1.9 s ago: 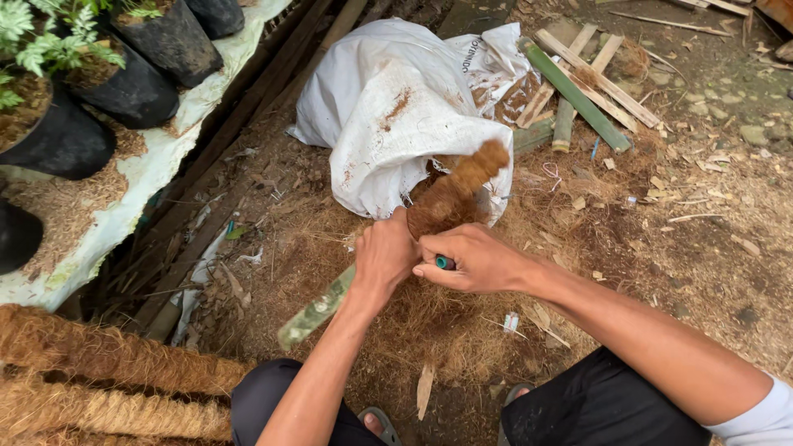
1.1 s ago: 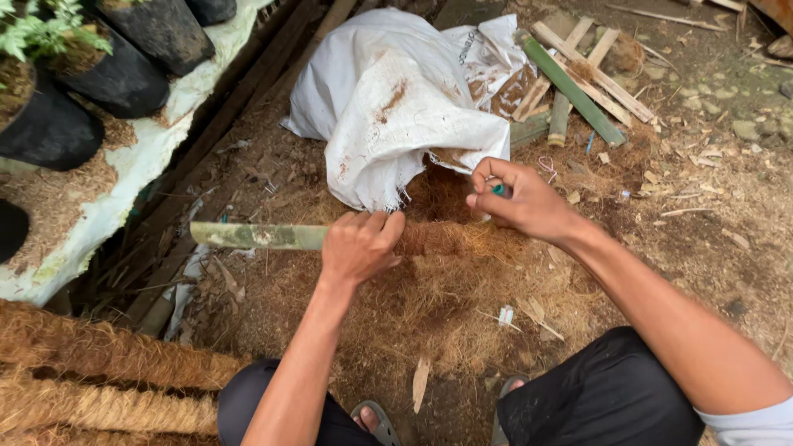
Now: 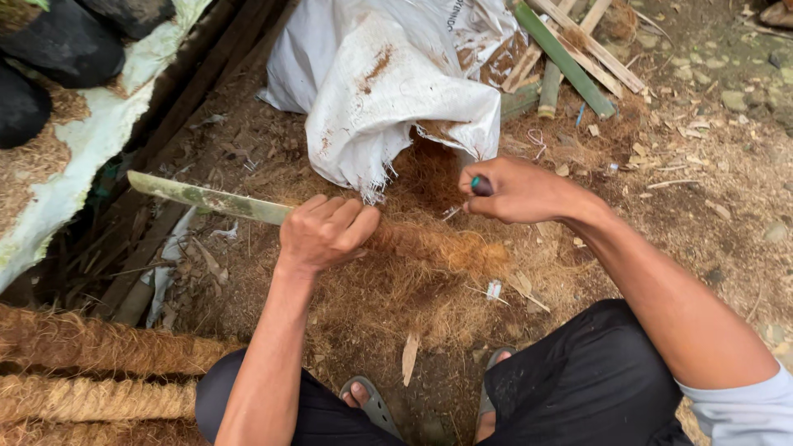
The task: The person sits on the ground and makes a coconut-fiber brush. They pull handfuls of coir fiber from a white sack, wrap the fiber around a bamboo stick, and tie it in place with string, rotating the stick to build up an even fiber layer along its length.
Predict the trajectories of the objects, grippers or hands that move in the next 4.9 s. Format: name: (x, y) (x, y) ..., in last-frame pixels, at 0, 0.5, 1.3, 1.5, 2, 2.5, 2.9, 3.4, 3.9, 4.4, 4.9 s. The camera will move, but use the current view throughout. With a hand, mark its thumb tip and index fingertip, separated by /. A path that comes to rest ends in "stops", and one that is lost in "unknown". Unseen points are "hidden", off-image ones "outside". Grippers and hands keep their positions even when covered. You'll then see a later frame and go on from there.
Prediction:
bamboo stick wrapped in coir: (347, 227) (352, 207) (401, 184) (415, 183) (432, 216) (419, 205) (409, 199) (407, 214) (381, 246) (377, 200) (384, 210)
dark thread spool with teal core: (481, 186) (472, 195) (494, 162) (484, 145) (472, 169) (459, 169) (469, 157) (456, 195) (431, 219) (440, 243) (444, 211)
left hand: (369, 200)/(354, 220) (356, 186)/(356, 201) (395, 212)/(389, 202) (424, 222)/(411, 208) (444, 266)/(423, 232) (425, 198)/(415, 164) (409, 187)/(429, 182) (429, 212)/(440, 213) (434, 240)/(422, 233) (379, 172)/(388, 148) (380, 168)/(406, 173)
right hand: (470, 208)/(485, 203) (466, 186)/(472, 194) (452, 160)/(474, 153) (451, 157)/(460, 134) (441, 186)/(453, 187) (431, 182)/(432, 156) (437, 172)/(445, 175) (434, 179)/(438, 188) (434, 229)/(446, 222) (422, 253)/(448, 246) (425, 232)/(441, 230)

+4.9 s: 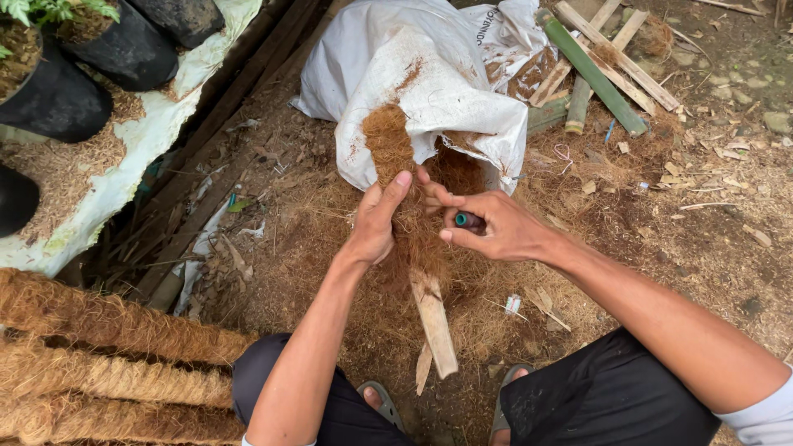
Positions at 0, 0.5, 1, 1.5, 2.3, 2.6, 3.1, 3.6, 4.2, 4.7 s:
bamboo stick wrapped in coir: (409, 217) (441, 192) (527, 188) (515, 160) (536, 131) (584, 105) (609, 92) (606, 87) (601, 94) (577, 97)
dark thread spool with teal core: (467, 221) (476, 190) (504, 181) (531, 172) (569, 143) (612, 129) (621, 128) (619, 127) (617, 129) (595, 124)
handful of brown coir fiber: hidden hidden hidden hidden hidden (444, 184) (443, 138) (392, 142) (351, 159) (315, 131)
left hand: (407, 175)/(432, 181) (399, 175)/(428, 165) (454, 223)/(488, 193) (445, 202)/(455, 179) (425, 225)/(430, 211) (456, 222)/(453, 194) (443, 149)/(439, 141) (379, 171)/(374, 107) (363, 168)/(321, 130) (337, 143)/(312, 112)
right hand: (448, 240)/(463, 239) (448, 204)/(459, 213) (530, 213)/(509, 200) (506, 190)/(504, 190) (533, 150)/(570, 169) (577, 123)/(604, 152) (590, 118)/(610, 150) (587, 113)/(602, 144) (584, 121)/(609, 149) (571, 129)/(569, 140)

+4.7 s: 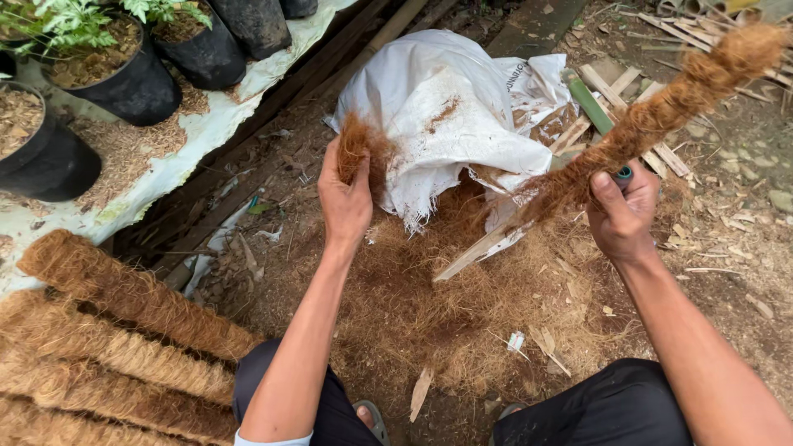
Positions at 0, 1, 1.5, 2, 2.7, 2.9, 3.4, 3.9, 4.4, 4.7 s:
bamboo stick wrapped in coir: (607, 151) (597, 209) (554, 197) (540, 199) (523, 197) (519, 204) (502, 205) (498, 209) (515, 233) (517, 212)
dark thread spool with teal core: (622, 177) (590, 198) (576, 206) (564, 205) (552, 211) (546, 210) (529, 212) (527, 214) hidden hidden
handful of brown coir fiber: (362, 149) (457, 190) (506, 225) (500, 230) (487, 251) (500, 254) (482, 245) (475, 233) hidden hidden
left hand: (380, 162)/(363, 131) (455, 197)/(453, 168) (485, 244)/(493, 205) (473, 257)/(486, 207) (470, 219)/(499, 235) (491, 237)/(506, 242) (505, 254)/(503, 260) (496, 251)/(487, 242) (476, 225)/(516, 218) (478, 238)/(501, 199)
right hand: (600, 179)/(595, 189) (607, 229)/(578, 221) (559, 216)/(577, 228) (547, 211)/(566, 228) (533, 215)/(555, 233) (526, 213)/(544, 232) (508, 217)/(530, 234) (507, 220)/(506, 224) (531, 259)/(518, 223) (531, 233)/(519, 199)

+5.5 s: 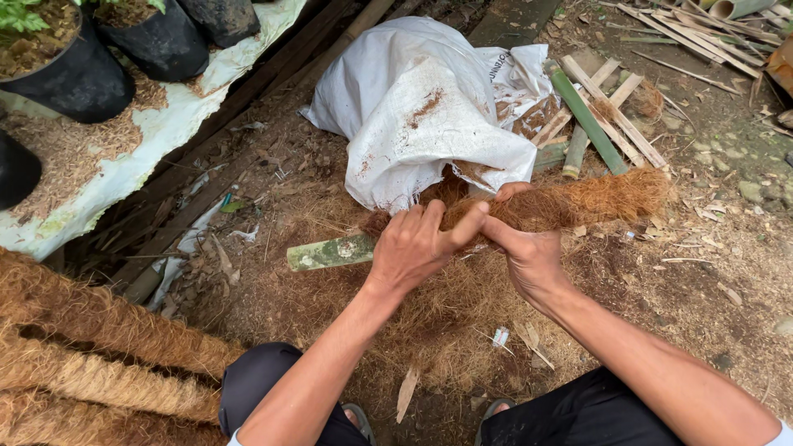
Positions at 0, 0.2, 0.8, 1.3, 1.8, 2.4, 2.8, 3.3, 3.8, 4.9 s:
bamboo stick wrapped in coir: (486, 218) (489, 219) (495, 222) (495, 225) (416, 170) (467, 277) (446, 257) (455, 206) (440, 243) (427, 238)
dark thread spool with teal core: hidden hidden hidden hidden hidden (530, 189) (527, 214) (524, 250) hidden (485, 267)
left hand: (458, 217)/(480, 203) (463, 221)/(500, 212) (454, 216)/(458, 203) (481, 254)/(459, 218) (425, 198)/(416, 176) (463, 268)/(457, 260) (443, 250)/(433, 261) (458, 232)/(439, 220) (444, 231)/(430, 238) (442, 232)/(429, 233)
right hand: (482, 222)/(499, 200) (483, 226)/(498, 205) (483, 228)/(501, 205) (485, 225)/(495, 207) (525, 207)/(542, 231) (508, 210)/(540, 209) (477, 235)/(474, 232) (500, 270)/(528, 267) (474, 241)/(474, 241) (469, 259)/(492, 265)

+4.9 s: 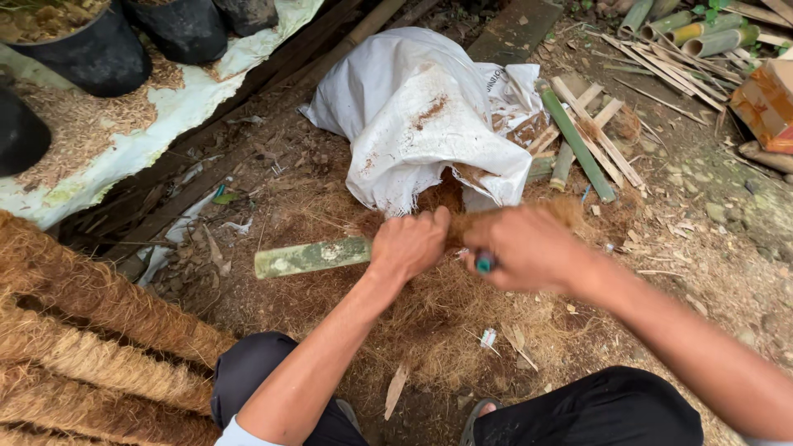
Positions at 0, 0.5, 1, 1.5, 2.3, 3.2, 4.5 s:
bamboo stick wrapped in coir: (428, 235) (491, 238) (450, 270) (450, 215) (436, 253) (465, 219) (429, 184)
dark thread spool with teal core: (484, 263) (531, 205) (530, 249) (505, 267) (509, 231) hidden (482, 247)
left hand: (442, 230)/(430, 230) (477, 243)/(461, 239) (463, 258)/(453, 257) (440, 228)/(430, 216) (461, 246)/(448, 247) (434, 248)/(439, 206) (449, 202)/(442, 220)
right hand: (470, 255)/(492, 262) (506, 216)/(509, 232) (493, 265)/(523, 279) (475, 268)/(498, 278) (483, 231)/(497, 254) (479, 231)/(457, 207) (463, 251)/(466, 244)

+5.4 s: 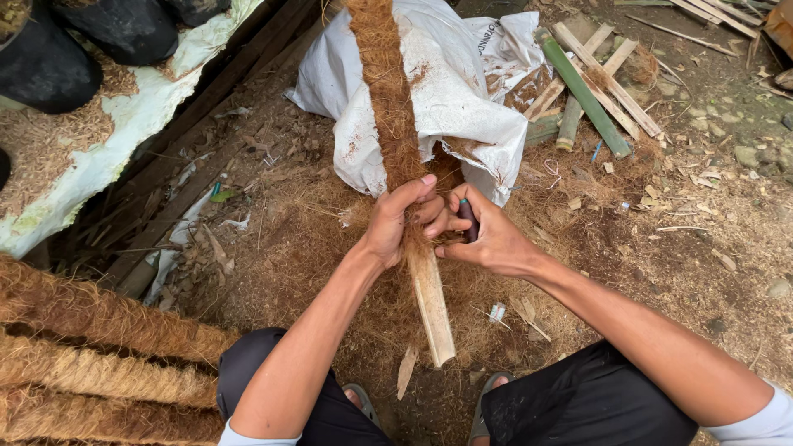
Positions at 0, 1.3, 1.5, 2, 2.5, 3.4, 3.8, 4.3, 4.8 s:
bamboo stick wrapped in coir: (403, 167) (422, 166) (431, 163) (395, 154) (412, 189) (391, 164) (381, 163) (391, 165) (424, 158)
dark thread spool with teal core: (467, 219) (487, 208) (490, 210) (492, 225) (479, 237) (467, 225) (466, 234) (457, 238) (492, 208)
left hand: (430, 177)/(423, 209) (463, 206)/(443, 212) (456, 199)/(448, 197) (425, 172)/(428, 170) (436, 183)/(442, 180) (424, 176)/(437, 174) (414, 176)/(415, 179) (417, 186)/(407, 178) (442, 207)/(432, 179)
right hand: (440, 253)/(449, 214) (456, 232)/(474, 210) (456, 233)/(477, 211) (461, 226)/(481, 234) (462, 262)/(467, 234) (446, 237)/(458, 231) (445, 243)/(462, 239) (428, 245)/(444, 235) (460, 218)/(483, 217)

